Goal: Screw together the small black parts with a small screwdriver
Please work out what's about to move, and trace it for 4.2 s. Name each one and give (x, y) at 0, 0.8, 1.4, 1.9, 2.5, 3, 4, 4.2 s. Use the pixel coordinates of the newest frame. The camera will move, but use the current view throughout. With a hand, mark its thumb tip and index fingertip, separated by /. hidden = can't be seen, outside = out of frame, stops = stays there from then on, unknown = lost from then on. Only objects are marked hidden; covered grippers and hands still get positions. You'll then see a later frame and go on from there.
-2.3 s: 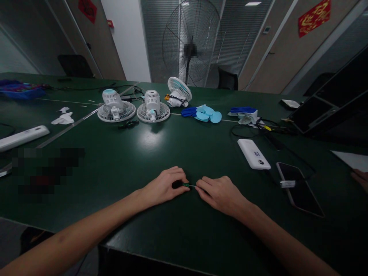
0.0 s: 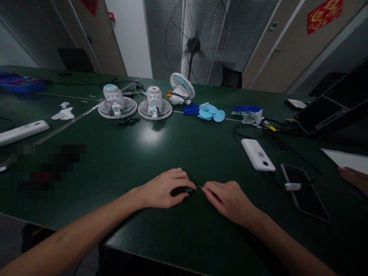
small black plastic shell: (182, 190) (187, 183) (189, 184) (158, 157) (114, 133) (110, 133) stops
left hand: (188, 197)/(197, 191) (178, 176)/(183, 171) (180, 211)/(191, 184) (152, 174)/(158, 156) (114, 142)/(112, 131) (104, 134)/(106, 126) (102, 131)/(99, 128) (105, 132)/(102, 128)

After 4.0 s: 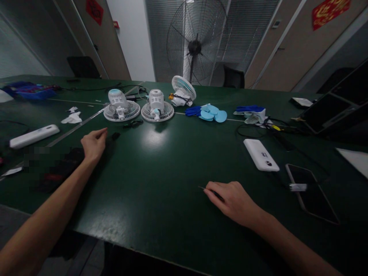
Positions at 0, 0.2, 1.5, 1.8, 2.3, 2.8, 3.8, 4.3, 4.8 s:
left hand: (107, 133)/(105, 131) (110, 135)/(107, 131) (117, 135)/(114, 135) (117, 136)/(115, 134) (117, 136)/(114, 136) (118, 136)/(113, 133) (116, 136)/(118, 134) (116, 137)/(117, 132) (114, 135)/(112, 131)

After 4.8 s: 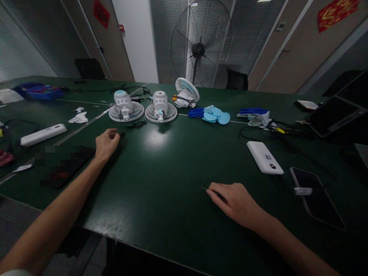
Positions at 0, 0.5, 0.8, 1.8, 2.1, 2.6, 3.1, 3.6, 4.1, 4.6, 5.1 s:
small black plastic shell: (122, 135) (121, 135) (122, 135) (196, 188) (198, 192) (198, 192) (200, 194) (188, 172) (198, 191) (196, 190) (189, 176)
tiny green circuit board: hidden hidden hidden (199, 189) (201, 193) (200, 193) (199, 193) (186, 171) (196, 190) (195, 189) (184, 194)
left hand: (119, 135)/(117, 131) (119, 135)/(120, 132) (120, 136)/(121, 134) (196, 191)/(199, 179) (200, 198)/(203, 185) (200, 199)/(205, 187) (201, 201)/(205, 187) (187, 175)/(195, 171) (197, 197)/(206, 180) (198, 198)/(207, 180) (190, 180)/(197, 169)
right hand: (210, 193)/(210, 197) (210, 193)/(210, 198) (210, 193)/(210, 197) (210, 195)/(211, 199) (212, 199)/(214, 204) (212, 199)/(215, 205) (209, 193)/(209, 199) (210, 194)/(209, 199) (213, 198)/(213, 200) (209, 198)/(208, 200) (213, 192)/(212, 195)

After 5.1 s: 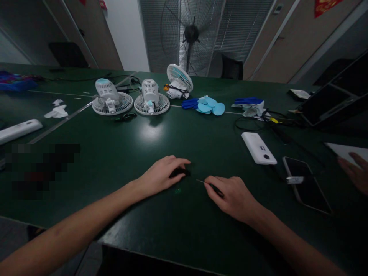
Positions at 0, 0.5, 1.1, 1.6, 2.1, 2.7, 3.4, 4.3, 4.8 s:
small black plastic shell: (182, 172) (95, 131) (99, 131) stops
tiny green circuit board: (178, 191) (178, 191) (178, 190) (142, 144) (86, 123) (87, 126) (88, 124) hidden hidden
left hand: (183, 176)/(190, 164) (99, 132)/(94, 130) (179, 199)/(181, 189) (141, 148)/(141, 146) (86, 127)/(83, 124) (89, 128)/(85, 124) (88, 126)/(86, 122) (98, 130)/(96, 128) (99, 130)/(97, 129)

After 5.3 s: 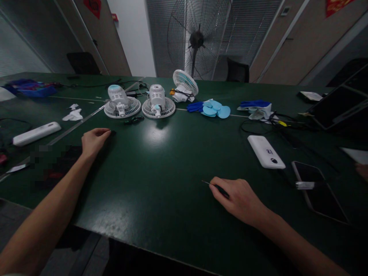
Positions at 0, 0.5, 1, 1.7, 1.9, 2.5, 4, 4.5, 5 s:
small black screwdriver: (217, 187) (217, 187) (217, 187) (218, 187) (217, 187) (218, 187) (209, 199) (210, 189) (224, 177)
small black plastic shell: (112, 133) (112, 133) (112, 133) (113, 133) (113, 132) (114, 132) (188, 189) stops
tiny green circuit board: hidden hidden hidden hidden hidden hidden (190, 189) (196, 186) (204, 185)
left hand: (111, 133)/(108, 131) (111, 134)/(109, 132) (112, 136)/(108, 131) (113, 135)/(111, 133) (113, 135)/(110, 132) (113, 135)/(110, 132) (188, 195)/(196, 187) (189, 196)/(196, 181) (187, 193)/(197, 180)
right hand: (213, 189)/(212, 192) (213, 189)/(211, 192) (213, 189)/(212, 192) (212, 189)/(211, 192) (212, 189)/(212, 192) (212, 189)/(211, 192) (206, 199)/(208, 203) (202, 190)/(202, 197) (217, 178)/(214, 183)

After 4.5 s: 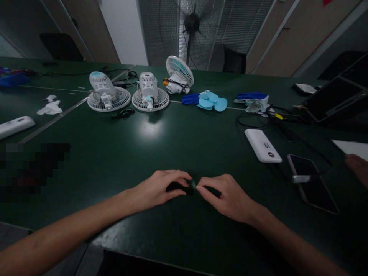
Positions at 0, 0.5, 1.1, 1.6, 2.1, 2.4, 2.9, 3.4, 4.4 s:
small black screwdriver: (208, 189) (222, 175) (222, 177) stops
small black plastic shell: (186, 189) (185, 188) (201, 190) (121, 138) (92, 128) (94, 127) (93, 129) stops
tiny green circuit board: (193, 186) (201, 184) (153, 151) (126, 132) hidden hidden hidden hidden hidden
left hand: (185, 197)/(193, 181) (183, 193)/(194, 180) (193, 203)/(209, 194) (123, 142)/(127, 135) (100, 126)/(95, 122) (104, 125)/(98, 124) (98, 123)/(96, 122) (90, 119)/(89, 117) (93, 122)/(92, 117)
right hand: (199, 190)/(199, 197) (215, 176)/(212, 181) (215, 177)/(213, 182) stops

